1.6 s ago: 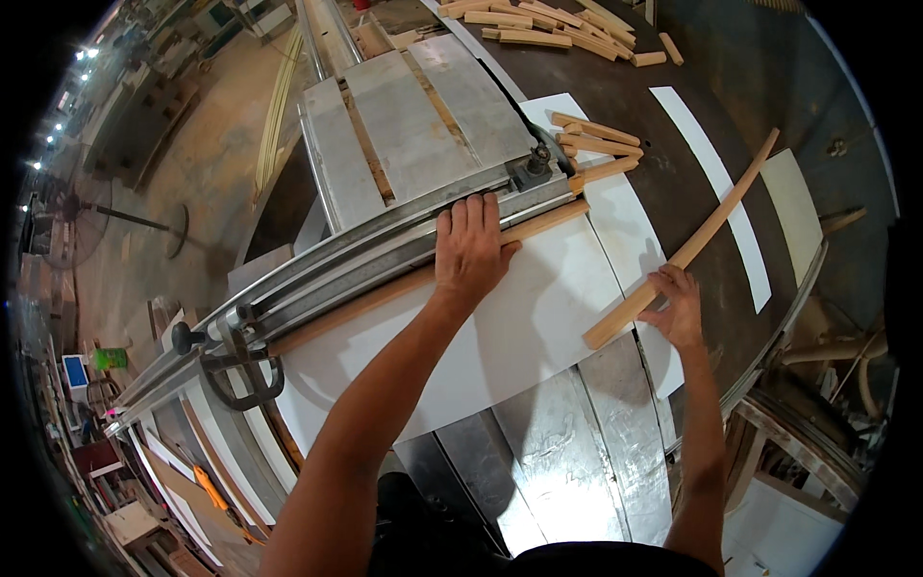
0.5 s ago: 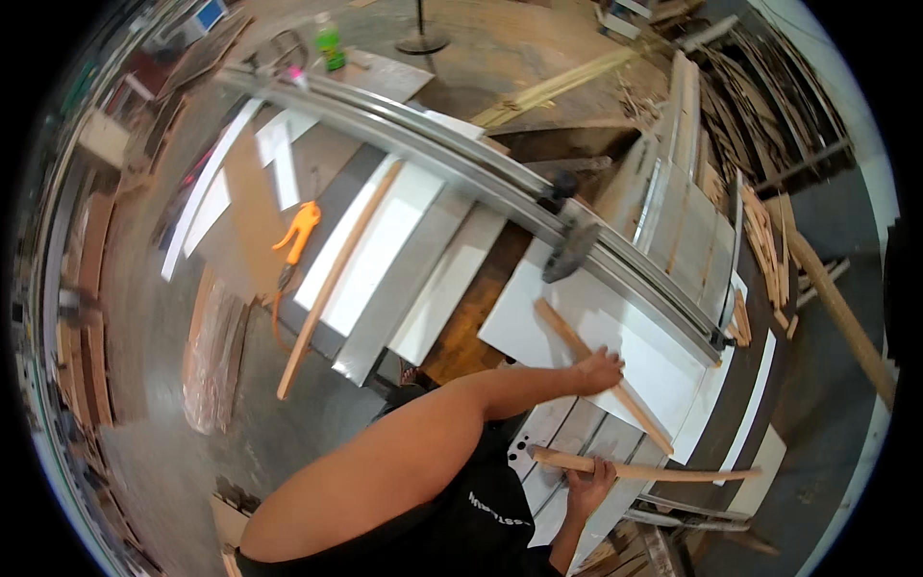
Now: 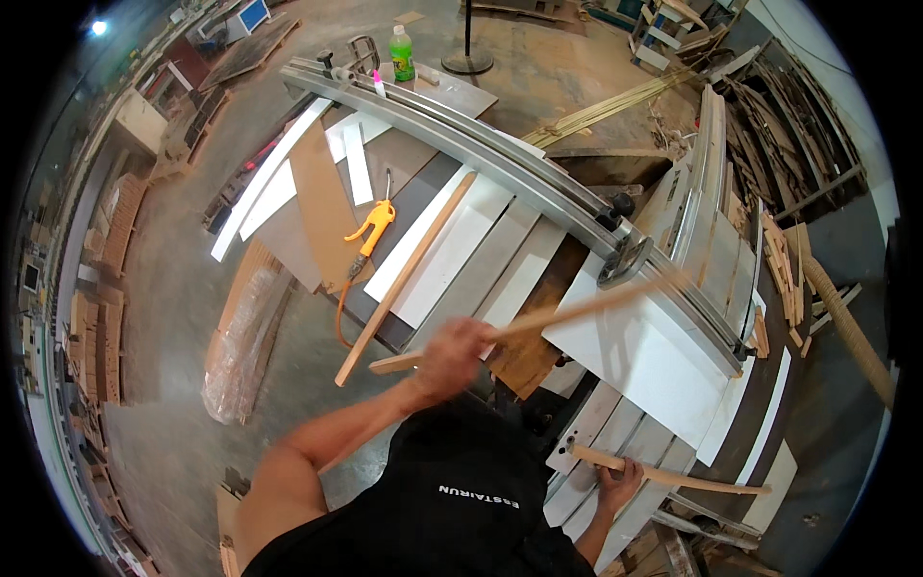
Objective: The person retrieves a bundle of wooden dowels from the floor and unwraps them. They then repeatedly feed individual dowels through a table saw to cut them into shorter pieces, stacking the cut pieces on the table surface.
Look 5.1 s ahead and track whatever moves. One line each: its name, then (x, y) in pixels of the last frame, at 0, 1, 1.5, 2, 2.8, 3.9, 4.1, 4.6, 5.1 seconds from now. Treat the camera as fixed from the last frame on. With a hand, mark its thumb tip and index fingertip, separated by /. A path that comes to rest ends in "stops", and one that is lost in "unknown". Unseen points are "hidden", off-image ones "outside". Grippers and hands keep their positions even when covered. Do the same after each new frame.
cut wooden dowel: (526, 323) (486, 252) stops
long wooden dowel: (671, 477) (701, 393) (693, 385) (703, 369) (675, 345) (714, 359) (703, 360) stops
left hand: (487, 348)/(490, 334) (630, 358)/(652, 320) (641, 334)/(669, 305) (651, 325)/(678, 294) (653, 313)/(680, 295) (697, 355)/(713, 326) stops
right hand: (603, 468)/(626, 459) (623, 356)/(640, 350) (714, 420)/(727, 417) (729, 413)/(742, 408) (729, 406)/(742, 398) (723, 387)/(730, 390) (740, 404)/(753, 401) stops

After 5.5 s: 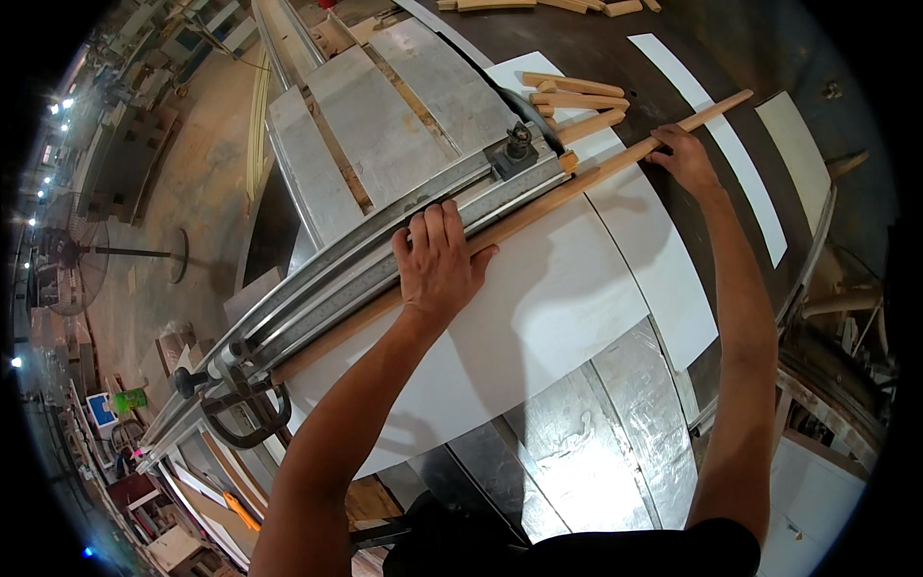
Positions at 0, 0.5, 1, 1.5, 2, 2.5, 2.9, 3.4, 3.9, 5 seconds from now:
long wooden dowel: (522, 218) (518, 221) (431, 279) (428, 277) (415, 285) (417, 284) (435, 289) (435, 302) (472, 341) (297, 504)
short wooden dowel offcut: hidden hidden (669, 134) (678, 142) (705, 273) (651, 368) (647, 379) (653, 380) (652, 370) (660, 360)
sliding saw table with metal fence: (385, 257) (384, 259) (383, 260) (383, 255) (364, 267) (371, 263) (385, 272) (367, 289) stops
left hand: (491, 252)/(448, 203) (493, 252)/(448, 203) (492, 251)/(448, 201) (492, 247)/(450, 201) (495, 247)/(455, 201) (502, 241)/(464, 196) (507, 240)/(483, 201) (481, 335)/(470, 299) (483, 341)/(478, 331) (309, 523)/(298, 521)
right hand: (652, 157)/(654, 131) (652, 157)/(654, 132) (652, 156)/(654, 133) (660, 167)/(667, 139) (672, 302)/(690, 270) (594, 385)/(631, 360) (599, 400)/(631, 373) (596, 401)/(628, 376) (596, 378)/(631, 353) (620, 360)/(627, 338)

